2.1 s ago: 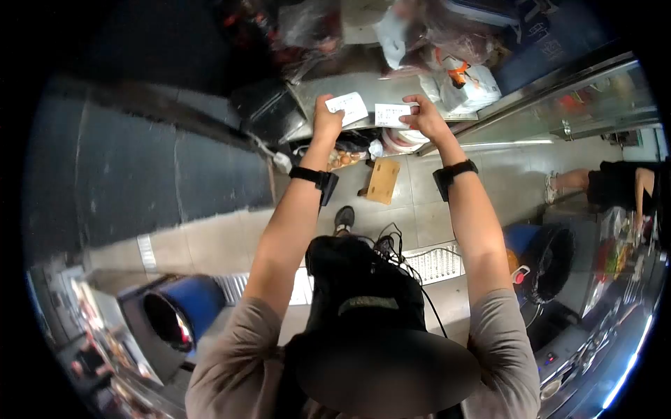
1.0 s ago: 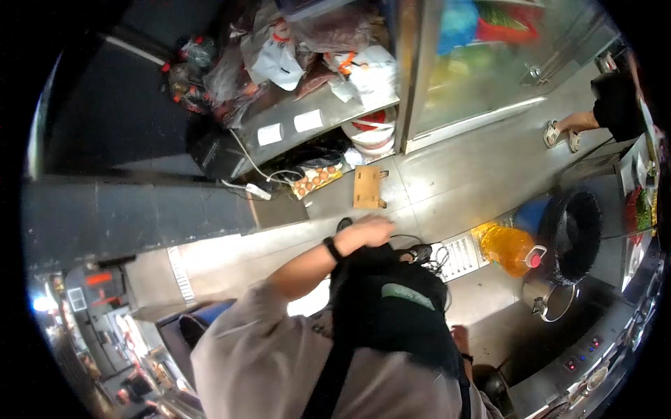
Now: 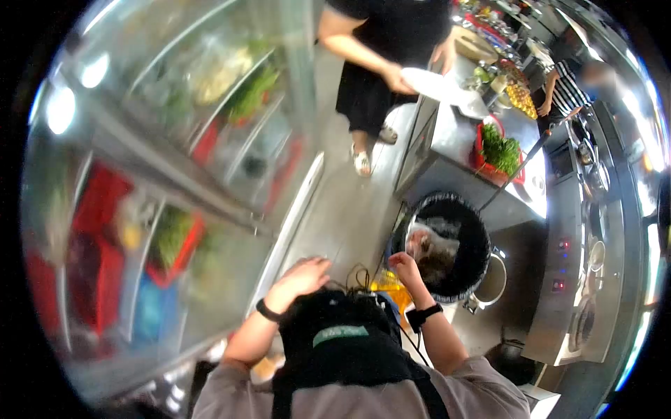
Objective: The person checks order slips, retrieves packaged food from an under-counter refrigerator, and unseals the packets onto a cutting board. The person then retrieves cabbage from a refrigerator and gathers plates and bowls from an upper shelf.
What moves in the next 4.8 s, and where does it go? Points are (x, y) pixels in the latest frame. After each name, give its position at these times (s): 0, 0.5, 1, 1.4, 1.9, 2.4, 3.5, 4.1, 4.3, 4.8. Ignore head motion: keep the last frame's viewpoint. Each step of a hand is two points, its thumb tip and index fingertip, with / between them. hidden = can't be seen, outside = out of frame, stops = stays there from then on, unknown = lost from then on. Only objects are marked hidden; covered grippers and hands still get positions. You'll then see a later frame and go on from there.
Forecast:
left hand: (327, 278)/(328, 265) (388, 142)/(387, 136) (388, 63)/(388, 62) (378, 43)/(376, 43) (338, 25)/(336, 27) outside outside outside outside outside
right hand: (396, 267)/(390, 261) (404, 143)/(399, 139) (396, 78)/(393, 76) (390, 49)/(388, 48) (362, 26)/(361, 27) (365, 12)/(364, 12) outside outside outside (438, 1)/(442, 4)

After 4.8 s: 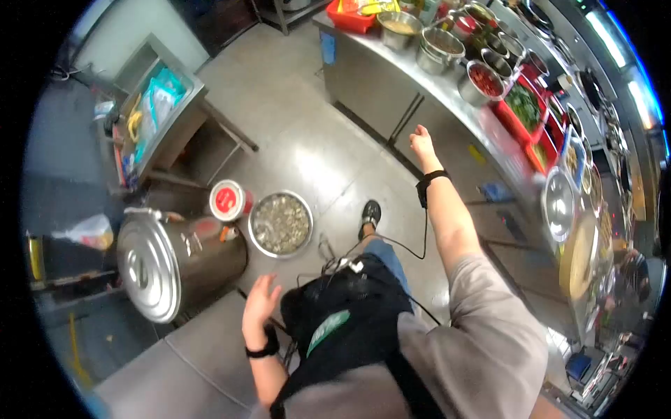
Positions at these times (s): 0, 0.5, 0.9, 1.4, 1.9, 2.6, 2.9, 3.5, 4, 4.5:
stainless steel refrigerator door: (369, 86) (376, 90) (323, 75) (309, 89) (306, 98) (299, 99) (294, 105) (282, 120) (290, 91) (310, 76)
left hand: (281, 290)/(274, 278) (319, 163)/(313, 155) (330, 96)/(315, 86) (299, 99)/(291, 88) (299, 103)/(292, 93) (294, 105)/(287, 94) (287, 108)/(279, 100) (260, 135)/(261, 130) (274, 104)/(271, 92) (292, 100)/(286, 88)
right hand: (410, 137)/(418, 128) (401, 102)/(406, 101) (374, 136)/(371, 137) (378, 115)/(380, 118) (375, 110)/(376, 107) (386, 120)/(386, 117) (393, 125)/(395, 123) (397, 103)/(401, 102) (399, 99)/(404, 99) (384, 100)/(389, 101)

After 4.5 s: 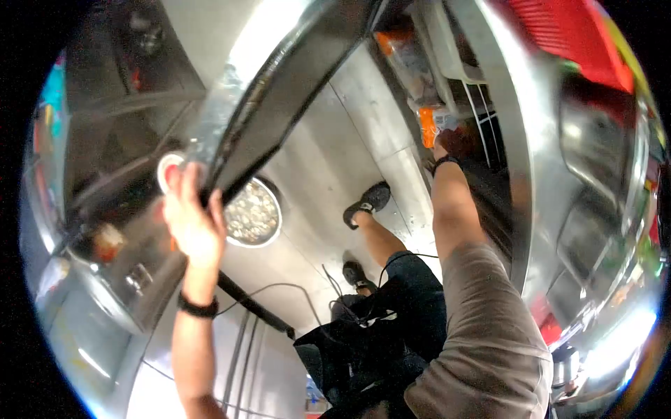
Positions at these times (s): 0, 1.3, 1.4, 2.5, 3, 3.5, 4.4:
stainless steel refrigerator door: (278, 84) outside outside hidden hidden hidden hidden
clear plastic packet with white label: hidden outside outside (527, 390) (529, 378) stops
cleaver with wooden handle: hidden outside outside (535, 388) (529, 392) (524, 408) (523, 411)
left hand: (212, 191)/(188, 164) outside outside (540, 388)/(539, 386) (523, 381)/(533, 376) stops
right hand: (448, 122)/(456, 124) outside outside (516, 384)/(524, 382) (516, 390)/(519, 387) (520, 403)/(525, 399) (518, 410)/(521, 405)

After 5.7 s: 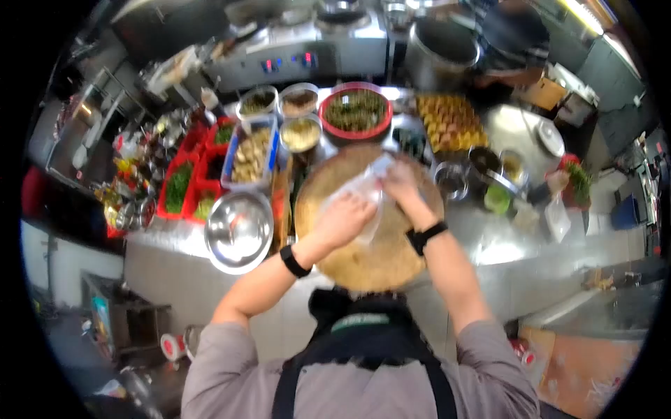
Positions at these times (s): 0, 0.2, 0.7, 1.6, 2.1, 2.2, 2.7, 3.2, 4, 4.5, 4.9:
clear plastic packet with white label: (359, 199) (351, 214) (342, 214) (340, 226) (354, 225) (359, 225) (354, 225) (363, 209) (360, 206) (345, 226) (341, 220)
left hand: (367, 219)/(369, 212) (353, 243)/(356, 238) (341, 229)/(351, 219) (329, 226)/(338, 215) (348, 234)/(353, 224) (348, 230)/(352, 218) (351, 227)/(358, 220) (352, 221)/(352, 208) (335, 218)/(336, 206) (330, 224)/(335, 212) (331, 227)/(341, 216)
right hand: (376, 180)/(382, 177) (370, 192)/(373, 190) (356, 215)/(360, 211) (373, 219)/(375, 219) (384, 216)/(381, 218) (391, 210)/(388, 214) (385, 208)/(387, 212) (392, 188)/(396, 195) (397, 189)/(399, 195) (330, 202)/(338, 195) (338, 190)/(344, 195)

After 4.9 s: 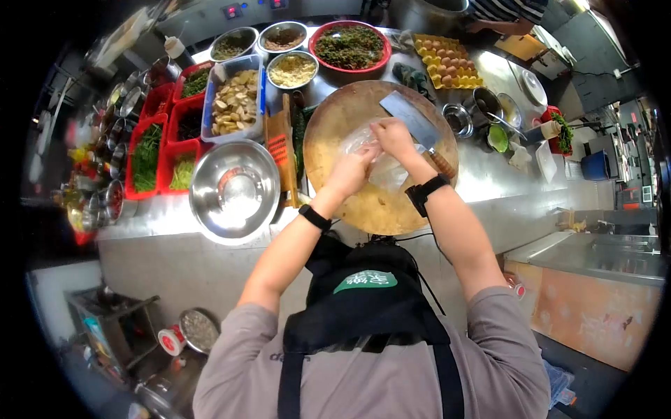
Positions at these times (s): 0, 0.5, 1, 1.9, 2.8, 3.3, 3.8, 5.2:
clear plastic packet with white label: (377, 159) (379, 161) (399, 153) (392, 176) (394, 173) (550, 242) (579, 250) hidden
thin plastic bag of pale food: hidden hidden (361, 155) (366, 118) stops
left hand: (368, 168)/(381, 154) (357, 160)/(360, 142) (353, 155)/(352, 136) (338, 113)/(315, 101) (358, 186)/(342, 167) (543, 238)/(543, 220) (546, 232)/(545, 221) (553, 217)/(547, 217)
right hand: (372, 126)/(375, 132) (390, 127)/(396, 120) (434, 152)/(433, 148) (421, 178)/(417, 176) (430, 199)/(434, 184) (546, 268)/(546, 263) (576, 270)/(577, 268) (570, 177)/(569, 175)

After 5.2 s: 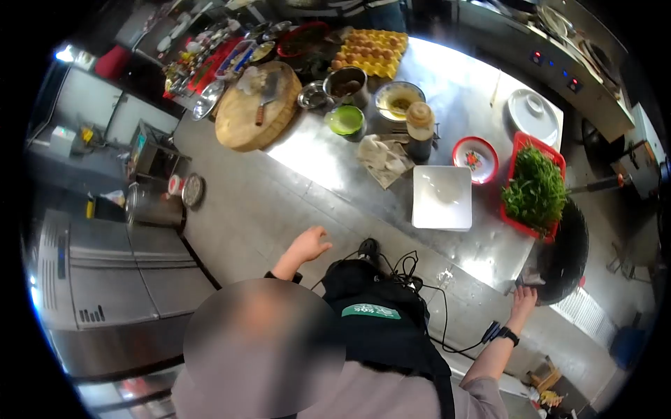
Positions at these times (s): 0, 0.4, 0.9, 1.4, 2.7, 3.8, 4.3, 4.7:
left hand: (330, 244)/(323, 234) (286, 190)/(281, 181) (285, 178)/(286, 165) (289, 213)/(296, 199) (496, 363)/(504, 355) unknown
right hand: (529, 288)/(535, 288) (499, 310)/(508, 310) (389, 314)/(399, 312) (325, 338)/(329, 337) (494, 400)/(495, 397) outside outside outside

